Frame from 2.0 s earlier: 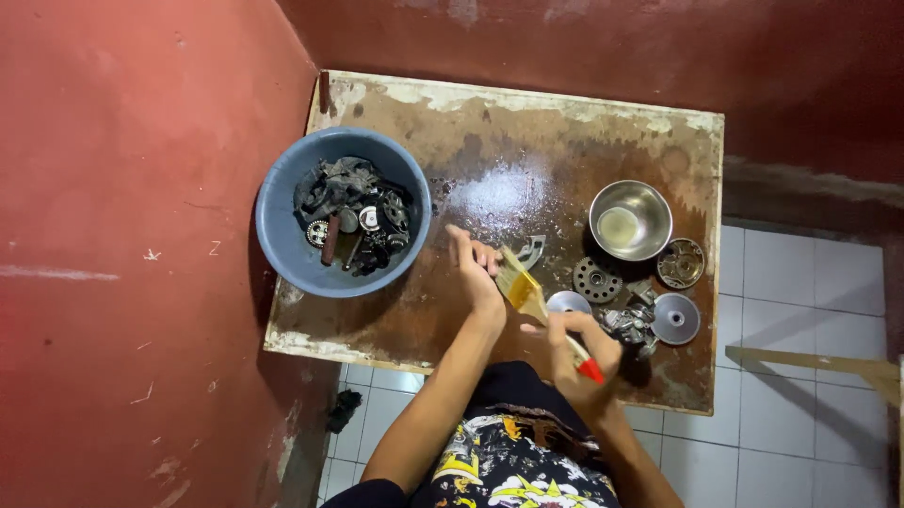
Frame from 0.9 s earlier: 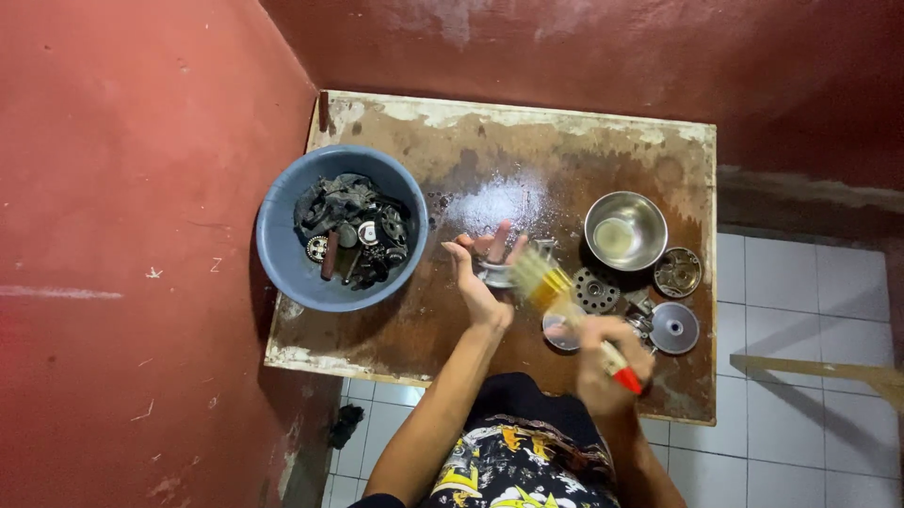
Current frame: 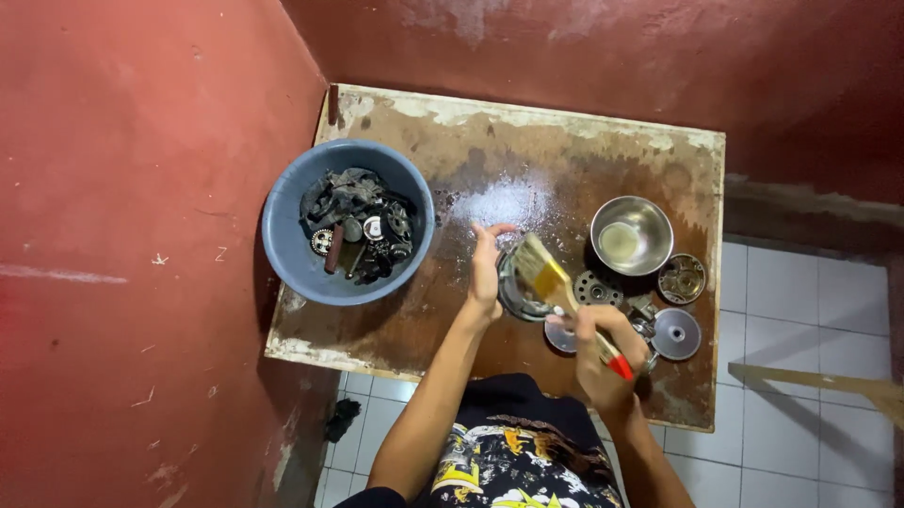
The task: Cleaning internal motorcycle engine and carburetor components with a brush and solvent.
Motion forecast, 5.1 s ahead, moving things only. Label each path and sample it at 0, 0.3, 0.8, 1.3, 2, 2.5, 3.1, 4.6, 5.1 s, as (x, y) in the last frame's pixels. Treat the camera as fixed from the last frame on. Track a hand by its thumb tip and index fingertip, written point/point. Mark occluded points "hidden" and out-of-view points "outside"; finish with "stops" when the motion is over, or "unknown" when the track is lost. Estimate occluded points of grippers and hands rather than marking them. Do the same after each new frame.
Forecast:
wooden paintbrush with red tip: (566, 301) (556, 306) (577, 299) (598, 283) (579, 293) (592, 300) (584, 318) (578, 315) (589, 305)
curved metal brake shoe: (511, 289) (504, 279) (505, 257) (514, 269) (526, 279) (518, 273) (515, 274) (514, 257) (520, 259)
left hand: (469, 228)/(511, 228) (471, 224)/(503, 229) (495, 226)/(509, 228) (504, 232)/(534, 243) (522, 248)/(535, 263) (516, 242)/(538, 257) (514, 243)/(536, 256) (515, 233)/(524, 244) (519, 242)/(540, 230)
right hand: (580, 329)/(577, 332) (578, 320)/(572, 322) (603, 307)/(597, 310) (613, 298)/(620, 292) (605, 307)/(602, 301) (595, 345)/(591, 336) (583, 350)/(581, 343) (595, 332)/(581, 333) (600, 312)/(596, 312)

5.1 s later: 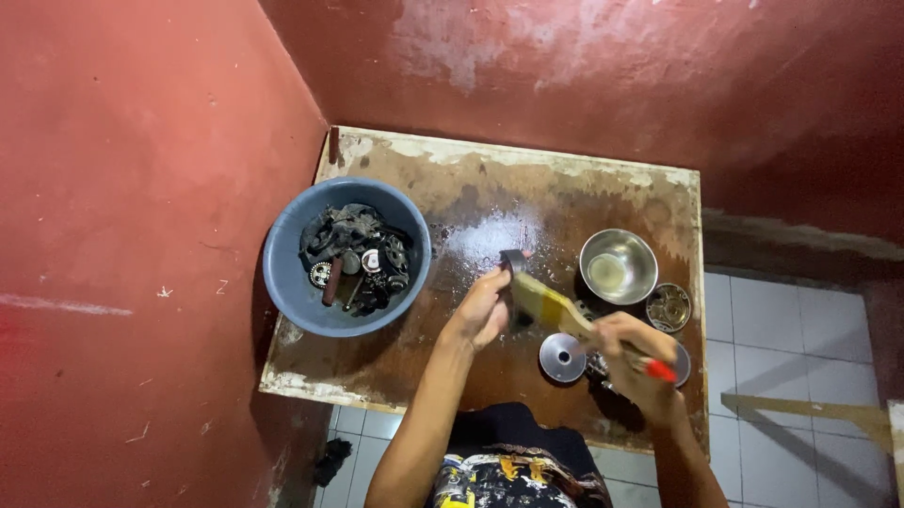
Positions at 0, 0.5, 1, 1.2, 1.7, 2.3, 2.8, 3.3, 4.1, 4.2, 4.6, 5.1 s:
wooden paintbrush with red tip: (582, 326) (581, 322) (573, 335) (571, 327) (575, 319) (572, 327) (548, 372) (573, 328) (564, 377) (584, 334) (572, 337) (564, 353)
curved metal brake shoe: (514, 284) (512, 286) (513, 283) (505, 288) (512, 294) (512, 298) (515, 289) (517, 304) (515, 301) (519, 308) (518, 307) (517, 287)
left hand: (513, 268)/(533, 256) (511, 269)/(522, 266) (509, 268)/(537, 277) (490, 259)/(529, 267) (510, 246)/(545, 288) (507, 240)/(545, 272) (509, 247)/(532, 268) (514, 253)/(553, 285) (510, 254)/(526, 274) (510, 261)/(514, 268) (516, 254)/(545, 280) (519, 266)/(531, 256)
right hand: (593, 333)/(589, 333) (611, 336)/(604, 336) (589, 357)/(583, 365) (588, 334)/(584, 341) (591, 341)/(588, 343) (587, 348)/(583, 346) (559, 403)/(560, 400) (572, 359)/(574, 341) (567, 382)/(572, 375) (583, 364)/(583, 357) (586, 351)/(582, 345) (561, 389)/(561, 384)

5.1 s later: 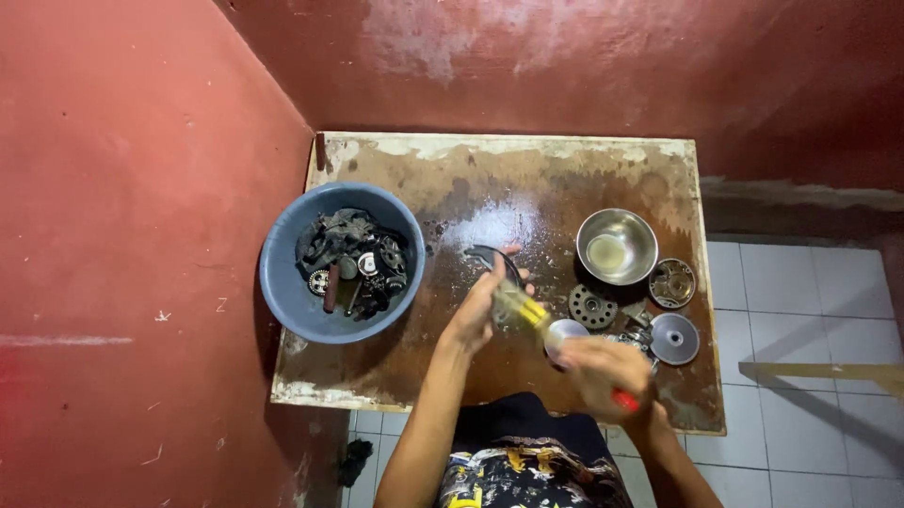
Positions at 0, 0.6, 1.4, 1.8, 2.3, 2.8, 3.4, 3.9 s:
wooden paintbrush with red tip: (555, 339) (557, 333) (556, 312) (539, 327) (560, 319) (530, 335) (541, 296) (558, 302)
left hand: (505, 256)/(518, 244) (463, 251)/(509, 238) (464, 252)/(520, 239) (467, 255)/(508, 242) (465, 254)/(506, 242) (477, 248)/(516, 238) (473, 247)/(513, 243) (480, 243)/(516, 236)
right hand: (555, 375)/(555, 370) (557, 341)/(554, 333) (580, 332)/(573, 323) (556, 339)/(552, 330) (568, 342)/(565, 342) (531, 355)/(529, 344) (538, 295)/(542, 287) (557, 308)/(562, 299)

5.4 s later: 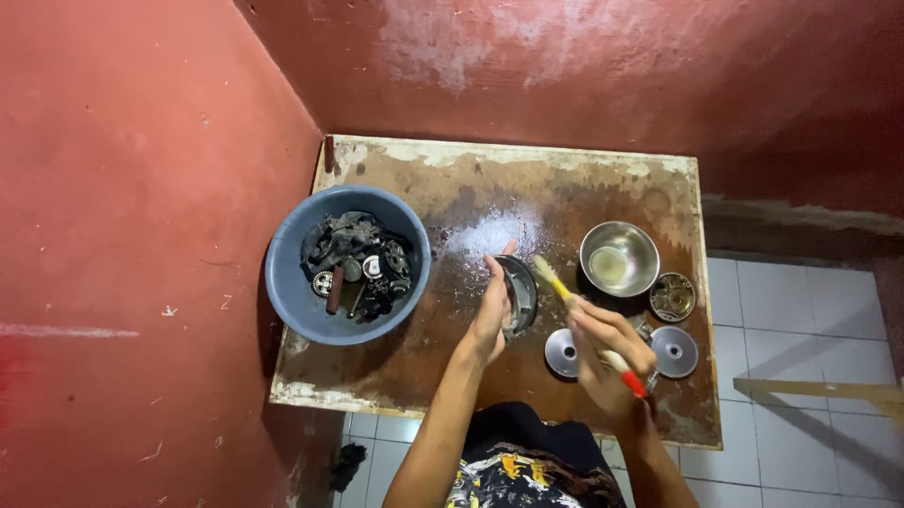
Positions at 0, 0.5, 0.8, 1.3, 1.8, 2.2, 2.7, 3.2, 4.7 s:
wooden paintbrush with red tip: (582, 317) (603, 306) (598, 297) (563, 309) (554, 355) (597, 304) (574, 333) (569, 310) (584, 320)
curved metal brake shoe: (521, 294) (513, 298) (533, 302) (520, 293) (512, 277) (522, 281) (523, 279) (521, 280) (524, 288)
left hand: (485, 259)/(508, 244) (469, 262)/(519, 247) (492, 259)/(545, 254) (485, 242)/(537, 247) (482, 235)/(525, 243) (483, 239)/(531, 241) (488, 243)/(524, 236) (487, 241)/(532, 237) (488, 249)/(531, 240)
right hand: (568, 327)/(568, 316) (600, 300)/(597, 295) (593, 295)/(591, 292) (564, 335)/(557, 312) (560, 377)/(536, 357) (575, 328)/(579, 315) (563, 338)/(563, 322) (574, 320)/(574, 303) (577, 331)/(578, 319)

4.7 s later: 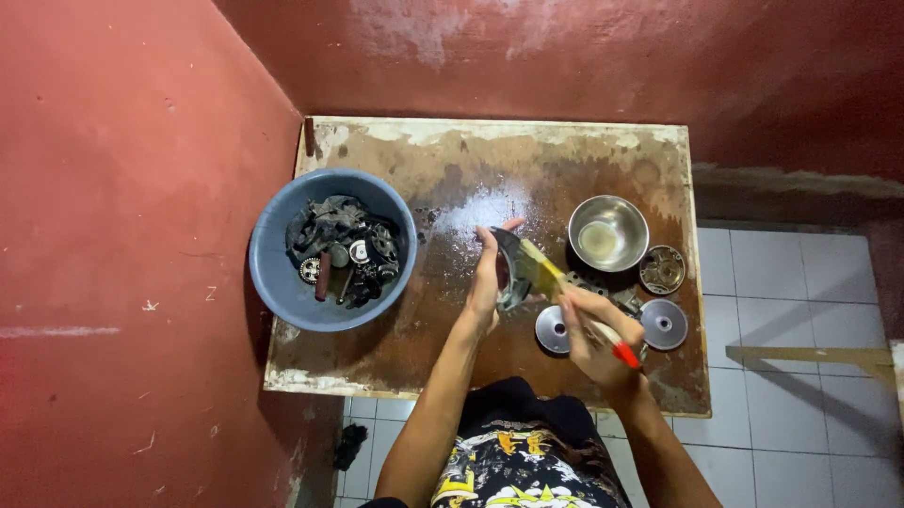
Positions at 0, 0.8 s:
wooden paintbrush with red tip: (572, 299) (562, 318)
right hand: (565, 310)/(566, 298) (550, 336)/(546, 324)

